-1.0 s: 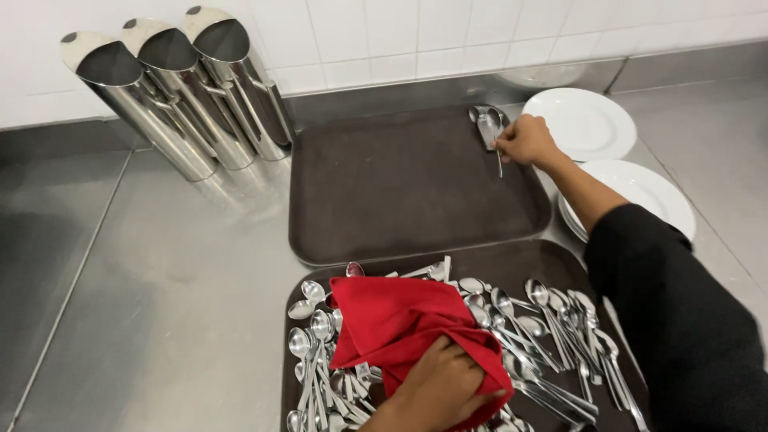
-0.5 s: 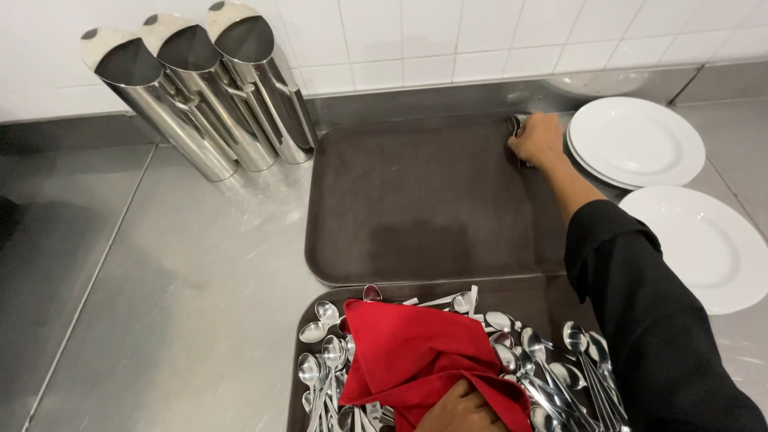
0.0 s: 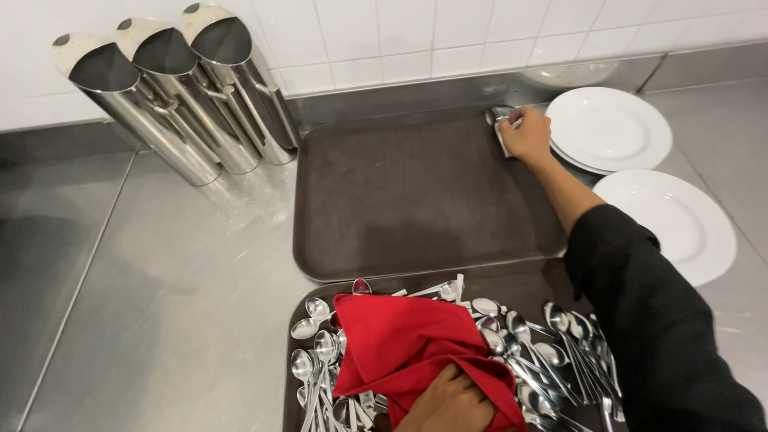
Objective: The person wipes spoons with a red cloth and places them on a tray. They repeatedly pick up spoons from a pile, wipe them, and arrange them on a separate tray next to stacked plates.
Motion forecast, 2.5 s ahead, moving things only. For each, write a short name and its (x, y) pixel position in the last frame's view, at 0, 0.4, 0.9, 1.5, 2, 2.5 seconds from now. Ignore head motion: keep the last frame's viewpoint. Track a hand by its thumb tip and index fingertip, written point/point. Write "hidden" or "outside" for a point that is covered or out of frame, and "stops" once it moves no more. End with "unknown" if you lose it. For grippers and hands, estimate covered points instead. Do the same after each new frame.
red cloth: (420, 360) (418, 357) (411, 340) (405, 330) (405, 361) (406, 349)
small metal spoon: (568, 342) (568, 342) (563, 340) (518, 327) (450, 334) (454, 336)
right hand: (504, 122)/(510, 124) (574, 287)/(574, 297) (564, 353)/(569, 347) (515, 349)/(514, 342) (474, 354)/(473, 357) (474, 358)/(481, 374)

